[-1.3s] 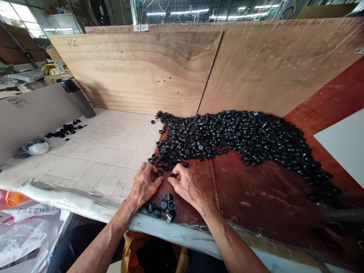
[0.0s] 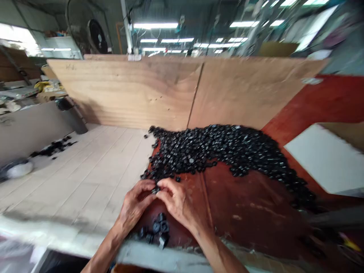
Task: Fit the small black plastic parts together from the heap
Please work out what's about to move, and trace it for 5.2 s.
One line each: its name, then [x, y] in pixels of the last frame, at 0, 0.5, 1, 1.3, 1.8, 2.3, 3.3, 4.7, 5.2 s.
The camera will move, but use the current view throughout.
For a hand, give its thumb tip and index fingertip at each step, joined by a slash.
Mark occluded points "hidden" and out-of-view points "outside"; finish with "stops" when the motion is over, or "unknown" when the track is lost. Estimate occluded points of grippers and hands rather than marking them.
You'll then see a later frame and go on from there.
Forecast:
black plastic ring part: [155, 190] [152, 190] [149, 190] [152, 191] [153, 193] [151, 191] [153, 192] [147, 214] [147, 214]
black plastic cap part: hidden hidden hidden hidden hidden hidden hidden [162, 189] [160, 197]
right hand: [159, 194]/[154, 189] [145, 190]/[148, 185] [153, 192]/[150, 188] [158, 192]/[155, 184] [159, 189]/[161, 201] [157, 194]/[158, 196] [157, 195]/[155, 194] [164, 194]/[161, 191] [161, 198]/[156, 198]

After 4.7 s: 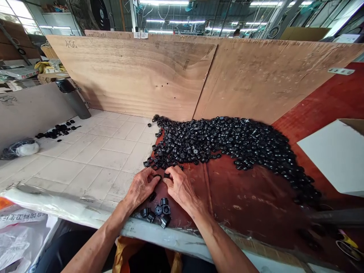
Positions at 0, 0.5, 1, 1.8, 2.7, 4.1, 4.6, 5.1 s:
left hand: [157, 177]/[157, 179] [152, 172]/[149, 179] [152, 179]/[153, 172] [158, 182]/[158, 176] [158, 180]/[156, 176] [160, 183]/[159, 178] [159, 183]/[159, 178] [159, 185]/[161, 183]
right hand: [168, 180]/[165, 176] [165, 183]/[160, 183] [168, 177]/[165, 173] [162, 178]/[161, 170] [165, 173]/[166, 187] [162, 178]/[162, 181] [162, 177]/[162, 181] [161, 179]/[163, 184]

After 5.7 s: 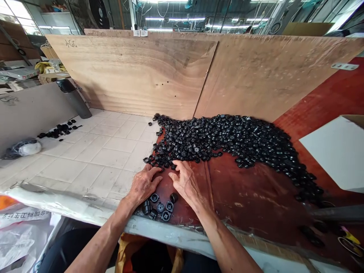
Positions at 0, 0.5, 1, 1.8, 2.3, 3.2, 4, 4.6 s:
black plastic cap part: [173, 167] [173, 172] [164, 172] hidden hidden hidden hidden hidden
right hand: [174, 175]/[171, 166] [171, 174]/[172, 171] [166, 174]/[162, 171] [163, 175]/[161, 174] [164, 169]/[164, 178] [164, 175]/[160, 174] [163, 174]/[163, 173] [164, 173]/[164, 177]

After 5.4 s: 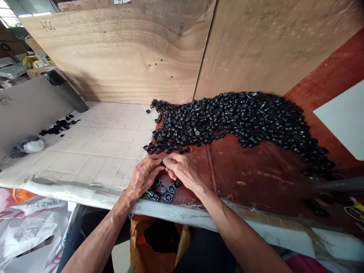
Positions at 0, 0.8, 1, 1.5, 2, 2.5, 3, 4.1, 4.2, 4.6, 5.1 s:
bunch of assembled black plastic parts: [162, 191] [162, 191] [162, 191] [162, 193] [170, 209] hidden hidden hidden hidden hidden hidden
left hand: [163, 166]/[161, 163] [164, 171]/[165, 170] [162, 168]/[158, 164] [165, 176]/[166, 173] [167, 203]/[168, 203] [154, 168]/[143, 154] [167, 159]/[156, 132] unknown
right hand: [163, 160]/[164, 165] [163, 163]/[168, 168] [164, 163]/[165, 165] [167, 176]/[173, 173] [167, 224]/[166, 208] [187, 176]/[190, 160] [188, 144]/[204, 132] [191, 141]/[197, 136] stops

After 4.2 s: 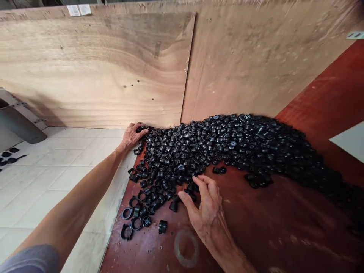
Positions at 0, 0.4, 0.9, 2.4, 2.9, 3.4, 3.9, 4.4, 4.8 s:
heap of small black plastic parts: [217, 144] [216, 143] [215, 146] [214, 144] [214, 145] [213, 146] [216, 142] [215, 147] [222, 155]
left hand: [148, 131]/[145, 129] [147, 127]/[146, 125] [154, 130]/[153, 126] [158, 135]/[156, 128] [156, 143]/[156, 146] [144, 160]/[144, 163] [141, 166]/[139, 171] [146, 175]/[147, 178] outside/[120, 244]
right hand: [184, 191]/[191, 179] [183, 191]/[189, 180] [183, 191]/[189, 180] [189, 186]/[192, 182] [189, 188]/[191, 183] [188, 190]/[191, 183] [193, 193]/[196, 187] [189, 199]/[193, 189] outside/[188, 247]

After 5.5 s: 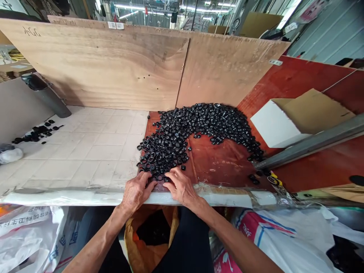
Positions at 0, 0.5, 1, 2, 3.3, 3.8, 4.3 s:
black plastic ring part: hidden hidden [149, 179] [153, 177] [152, 180] [151, 202] hidden
black plastic cap part: hidden hidden [169, 178] [156, 173] hidden hidden hidden
left hand: [154, 181]/[152, 179] [155, 183]/[156, 179] [153, 182]/[154, 177] [151, 183]/[152, 177] [151, 184]/[152, 178] [149, 208]/[150, 200] [155, 189]/[156, 184]
right hand: [167, 182]/[165, 177] [169, 181]/[165, 179] [169, 181]/[168, 178] [155, 179]/[155, 172] [155, 182]/[157, 187] [153, 206]/[155, 205] [176, 179]/[174, 175]

